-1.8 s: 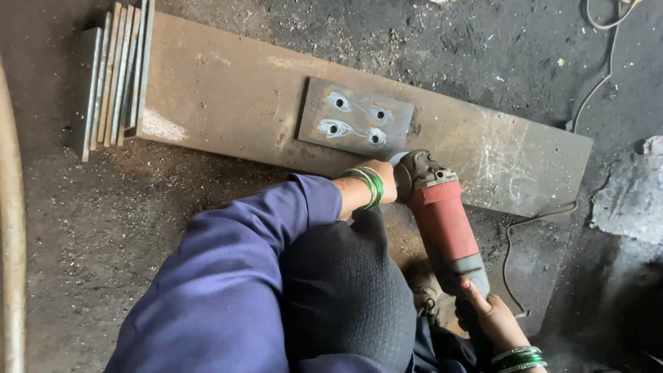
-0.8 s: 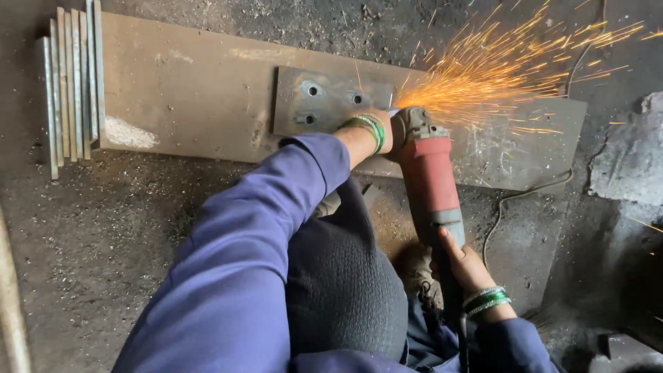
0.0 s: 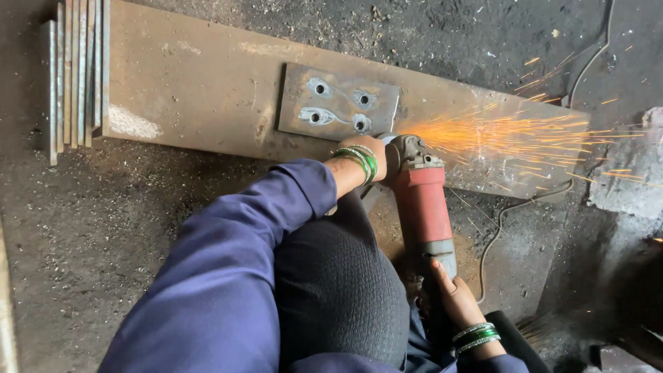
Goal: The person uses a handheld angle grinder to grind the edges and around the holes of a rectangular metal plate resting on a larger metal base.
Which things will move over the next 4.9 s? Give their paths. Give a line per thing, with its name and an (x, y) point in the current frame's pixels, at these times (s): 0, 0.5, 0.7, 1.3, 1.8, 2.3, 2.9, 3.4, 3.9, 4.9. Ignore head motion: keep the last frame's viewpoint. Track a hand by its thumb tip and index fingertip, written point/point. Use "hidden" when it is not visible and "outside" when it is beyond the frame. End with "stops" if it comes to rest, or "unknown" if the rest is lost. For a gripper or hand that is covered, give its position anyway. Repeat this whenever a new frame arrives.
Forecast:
red and grey angle grinder: (423, 210) (427, 159) (424, 188) (416, 206) (428, 176) (428, 223) (440, 157) (432, 135) (409, 120) (436, 120)
left hand: (375, 164)/(372, 159) (381, 115)/(377, 110) (378, 142)/(375, 136) (370, 161)/(367, 156) (384, 133)/(379, 128) (380, 179)/(376, 174) (386, 120)/(383, 116) unknown
right hand: (437, 263)/(429, 284) (440, 209)/(428, 233) (439, 241)/(429, 266) (433, 258)/(424, 284) (440, 231)/(430, 254) (444, 280)/(438, 303) (463, 209)/(456, 229) (468, 186)/(480, 211) (450, 169)/(470, 195) (473, 162)/(493, 191)

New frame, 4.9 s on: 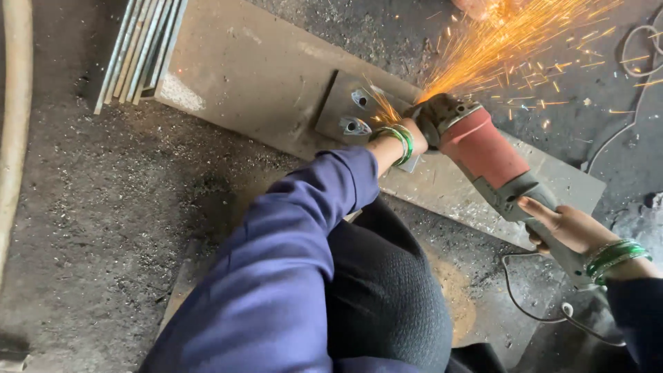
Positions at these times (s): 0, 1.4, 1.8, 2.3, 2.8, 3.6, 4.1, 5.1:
red and grey angle grinder: (488, 155) (449, 135) (409, 111) (505, 197) (512, 197) (507, 199) (516, 201) (444, 135)
right hand: (521, 202)/(535, 235) (481, 177)/(497, 209) (447, 155)/(462, 174) (535, 248)/(543, 284) (542, 252)/(549, 287) (539, 253)/(551, 290) (547, 256)/(558, 294) (476, 184)/(492, 212)

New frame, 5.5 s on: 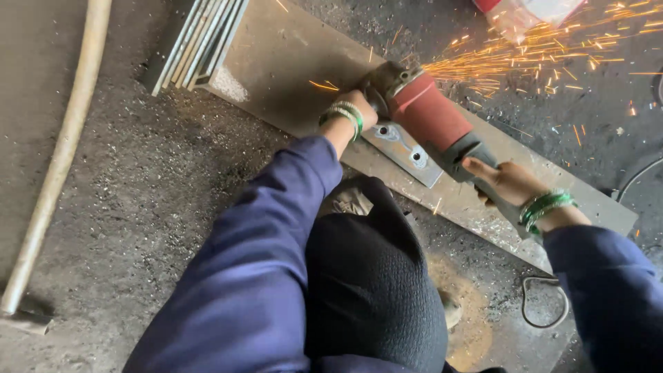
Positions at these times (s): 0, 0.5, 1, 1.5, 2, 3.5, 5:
red and grey angle grinder: (433, 118) (434, 215) (371, 182) (394, 132) (361, 181) (396, 133) (388, 150)
left hand: (368, 115)/(361, 109) (373, 177)/(371, 171) (313, 151)/(312, 146) (338, 96)/(337, 90) (309, 143)/(307, 138) (338, 96)/(337, 89) (332, 114)/(330, 108)
right hand: (465, 167)/(476, 195) (447, 276)/(456, 292) (395, 257)/(396, 258) (401, 194)/(404, 216) (381, 256)/(377, 256) (405, 197)/(408, 218) (399, 214)/(403, 225)

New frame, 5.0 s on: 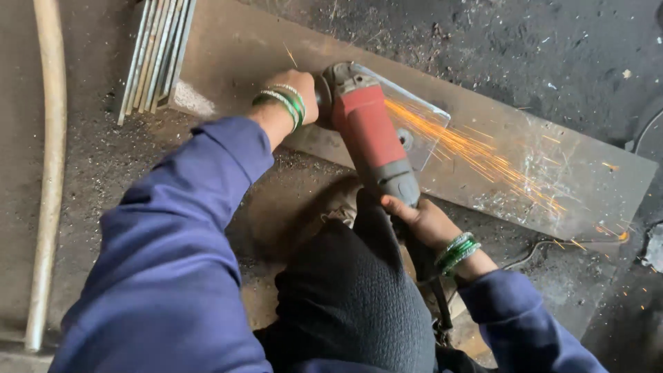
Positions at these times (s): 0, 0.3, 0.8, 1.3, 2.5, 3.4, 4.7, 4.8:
red and grey angle grinder: (370, 133) (362, 183) (404, 189) (417, 192) (402, 161) (401, 175) (467, 214) (486, 223)
left hand: (304, 103)/(303, 96) (295, 161)/(293, 156) (334, 179)/(330, 172) (345, 185)/(341, 177) (329, 155)/(329, 149) (331, 170)/(327, 162) (393, 194)/(392, 191) (408, 198)/(407, 196)
right hand: (389, 201)/(399, 209) (406, 260)/(411, 254) (440, 262)/(458, 260) (444, 254)/(462, 252) (446, 238)/(464, 237) (445, 246)/(462, 243) (500, 297)/(522, 302) (514, 309)/(536, 313)

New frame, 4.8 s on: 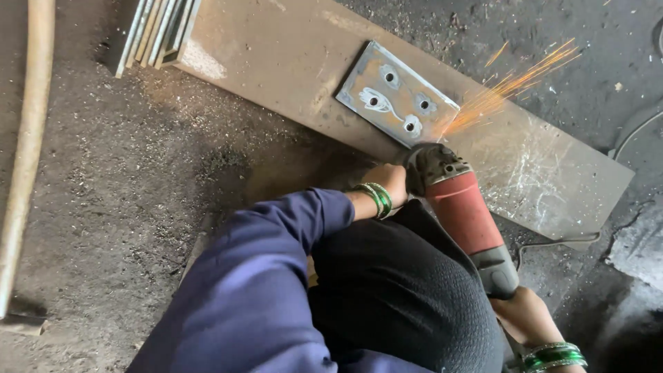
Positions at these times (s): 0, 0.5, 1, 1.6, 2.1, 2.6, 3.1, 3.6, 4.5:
red and grey angle grinder: (464, 216) (400, 175) (428, 201) (433, 207) (378, 171) (468, 237) (477, 259) (437, 230) (409, 241)
left hand: (394, 185)/(393, 183) (337, 166)/(332, 159) (364, 181)/(358, 177) (362, 184)/(362, 181) (316, 167)/(311, 159) (406, 193)/(406, 191) (425, 216)/(420, 211) (392, 193)/(388, 188) (378, 183)/(376, 180)
right hand: (481, 298)/(499, 303) (443, 264)/(461, 261) (459, 285)/(477, 286) (460, 279)/(476, 279) (424, 249)/(439, 245) (476, 324)/(487, 331) (475, 350)/(489, 356) (438, 316)/(447, 322) (389, 324)/(387, 324)

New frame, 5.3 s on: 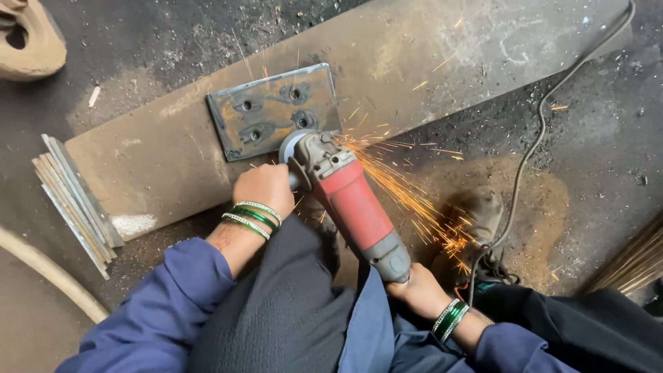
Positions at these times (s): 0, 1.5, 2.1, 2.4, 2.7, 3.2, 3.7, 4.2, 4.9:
red and grey angle grinder: (353, 206) (360, 206) (376, 160) (391, 172) (399, 177) (403, 182) (397, 191) (406, 165) (396, 178)
left hand: (283, 185)/(282, 180) (290, 185)/(291, 180) (302, 151)/(300, 146) (311, 156)/(311, 151) (321, 162)/(322, 157) (326, 156)/(329, 151) (323, 169)/(325, 165) (325, 146)/(327, 142) (317, 156)/(319, 150)
right hand: (390, 285)/(395, 284) (391, 285)/(392, 278) (413, 249)/(421, 248) (428, 253)/(432, 246) (437, 263)/(443, 251) (441, 264)/(448, 254) (438, 270)/(443, 257) (446, 250)/(449, 240) (436, 257)/(441, 246)

